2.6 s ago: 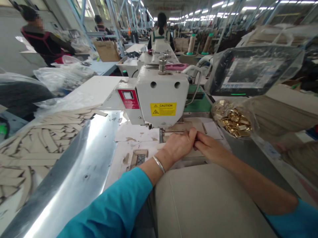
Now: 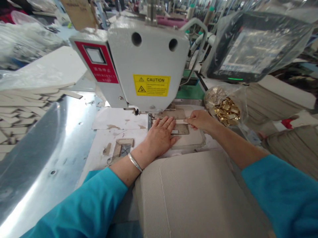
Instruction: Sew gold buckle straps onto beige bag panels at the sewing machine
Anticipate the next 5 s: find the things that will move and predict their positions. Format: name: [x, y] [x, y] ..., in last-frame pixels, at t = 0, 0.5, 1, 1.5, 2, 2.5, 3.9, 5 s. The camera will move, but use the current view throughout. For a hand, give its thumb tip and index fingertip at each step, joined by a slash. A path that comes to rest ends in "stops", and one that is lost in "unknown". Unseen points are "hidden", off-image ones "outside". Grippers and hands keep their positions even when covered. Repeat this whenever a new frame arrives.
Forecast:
beige bag panel: [192, 138] [193, 138] [187, 139] [185, 139] [168, 139] [153, 138] [180, 135] hidden
beige strap with gold buckle: [180, 122] [167, 122] [172, 121] [172, 122] [157, 121] [140, 120] [171, 119] hidden
beige bag panel: [196, 193] [196, 193] [196, 193] [196, 193] [196, 193] [196, 193] [228, 189] [205, 226]
stack of beige bag panels: [193, 198] [193, 198] [193, 198] [193, 198] [193, 198] [193, 198] [214, 192] [187, 213]
left hand: [178, 136]/[175, 121] [185, 137]/[187, 123] [169, 139]/[165, 124] [168, 138]/[164, 127] [149, 135]/[148, 129] [132, 133]/[131, 127] [206, 175]/[188, 148] [185, 174]/[187, 174]
right hand: [182, 122]/[190, 122] [185, 120]/[189, 121] [186, 121]/[189, 122] [187, 121]/[190, 125] [171, 122]/[174, 125] [156, 120]/[158, 123] [186, 118]/[188, 120] unknown

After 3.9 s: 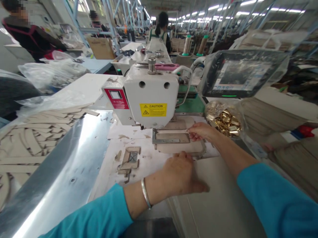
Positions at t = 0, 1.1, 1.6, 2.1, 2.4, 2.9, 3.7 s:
beige bag panel: [219, 198] [192, 221] [221, 178] [203, 141] [180, 141] [179, 142] [177, 143]
stack of beige bag panels: [211, 203] [186, 222] [177, 210] stops
left hand: [207, 187]/[190, 161] [184, 185]/[187, 185] [183, 160]/[180, 144] [166, 159]/[175, 160] [155, 171]/[165, 165] [155, 169]/[165, 162] [160, 167]/[169, 157]

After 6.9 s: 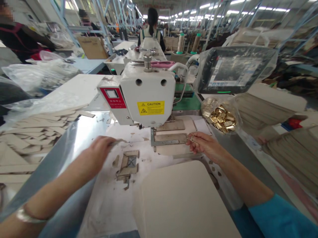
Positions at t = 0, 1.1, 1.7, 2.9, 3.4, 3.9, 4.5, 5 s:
beige bag panel: [176, 139] [176, 139] [176, 139] [181, 147] [181, 148] [182, 148] [188, 147] [185, 147]
beige strap: [118, 140] [166, 133] [163, 133] [172, 132] stops
gold buckle: [191, 139] hidden [184, 140] [188, 131] stops
beige strap: hidden [139, 139] [139, 138] [121, 141] stops
left hand: [108, 144]/[113, 141] [175, 146]/[179, 138] [181, 142]/[182, 139] [165, 153]/[163, 137] [171, 153]/[163, 136] [172, 151]/[164, 134] [181, 149]/[177, 134] [172, 149]/[169, 134]
right hand: [189, 137]/[189, 138] [185, 145]/[178, 142] [189, 145]/[181, 138] [183, 130]/[189, 132] [180, 130]/[188, 129] [181, 129]/[188, 129] [179, 130]/[187, 130] [180, 132]/[190, 132]

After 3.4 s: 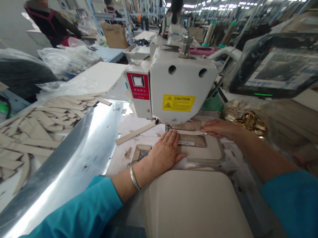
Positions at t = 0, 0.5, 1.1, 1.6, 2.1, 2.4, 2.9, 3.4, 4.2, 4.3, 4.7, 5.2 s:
beige bag panel: [198, 152] [199, 152] [206, 152] [202, 151] [209, 151] [210, 151] [210, 152] [209, 151] [208, 152] [209, 153] [205, 151] [201, 152]
beige strap: [189, 132] [190, 132] [188, 132] [191, 132] [183, 132] [181, 131] [181, 131] [181, 131] [183, 132] [183, 132] [187, 132] [188, 132]
left hand: [186, 155]/[179, 135] [187, 153]/[180, 134] [197, 152]/[194, 135] [188, 151]/[186, 134] [201, 151]/[200, 135] [201, 151]/[200, 134] [198, 148]/[200, 133] [196, 145]/[200, 133] [198, 146]/[203, 137] [200, 146]/[205, 137] [192, 147]/[192, 136] [181, 145]/[180, 139]

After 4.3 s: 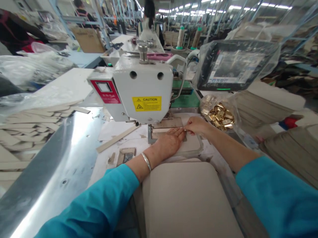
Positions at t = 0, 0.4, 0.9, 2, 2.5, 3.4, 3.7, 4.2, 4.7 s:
beige bag panel: [190, 145] [185, 145] [182, 146] [181, 146] [181, 145] [153, 147] [155, 143] [168, 142] [181, 141]
beige strap: [165, 130] [168, 130] [170, 130] [170, 130] [171, 131] [142, 132] [142, 128] [159, 128] [169, 127]
gold buckle: [185, 130] [185, 129] [185, 130] [185, 129] [186, 130] [159, 130] [165, 129] [175, 128] [185, 127]
left hand: [181, 140]/[185, 132] [174, 143]/[173, 133] [164, 143]/[163, 137] [160, 144]/[157, 137] [157, 142]/[156, 139] [129, 144]/[125, 143] [130, 141]/[127, 139] [144, 141]/[145, 138] [155, 140]/[157, 137]
right hand: [184, 130]/[186, 128] [183, 130]/[186, 126] [184, 129]/[186, 126] [184, 128]/[186, 129] [184, 128]/[187, 130] [159, 130]/[160, 132] [159, 128]/[159, 127] [174, 126]/[176, 128] [183, 126]/[186, 127]

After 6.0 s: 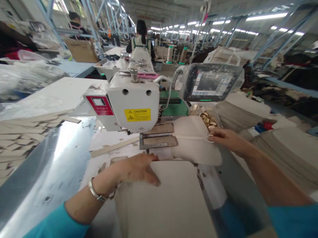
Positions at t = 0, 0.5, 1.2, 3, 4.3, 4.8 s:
beige bag panel: [171, 200] [168, 204] [186, 187] [222, 152] [164, 142] [163, 143]
stack of beige bag panels: [166, 203] [167, 208] [166, 209] [178, 206] [171, 201] [171, 201]
left hand: [159, 186]/[162, 164] [162, 178]/[175, 166] [166, 167]/[166, 164] [171, 220]/[176, 195] [144, 169]/[153, 162] [142, 169]/[152, 161]
right hand: [210, 139]/[215, 143] [234, 180]/[228, 167] [201, 154]/[202, 161] [226, 146]/[224, 150] [177, 131]/[178, 128] [176, 131]/[177, 129]

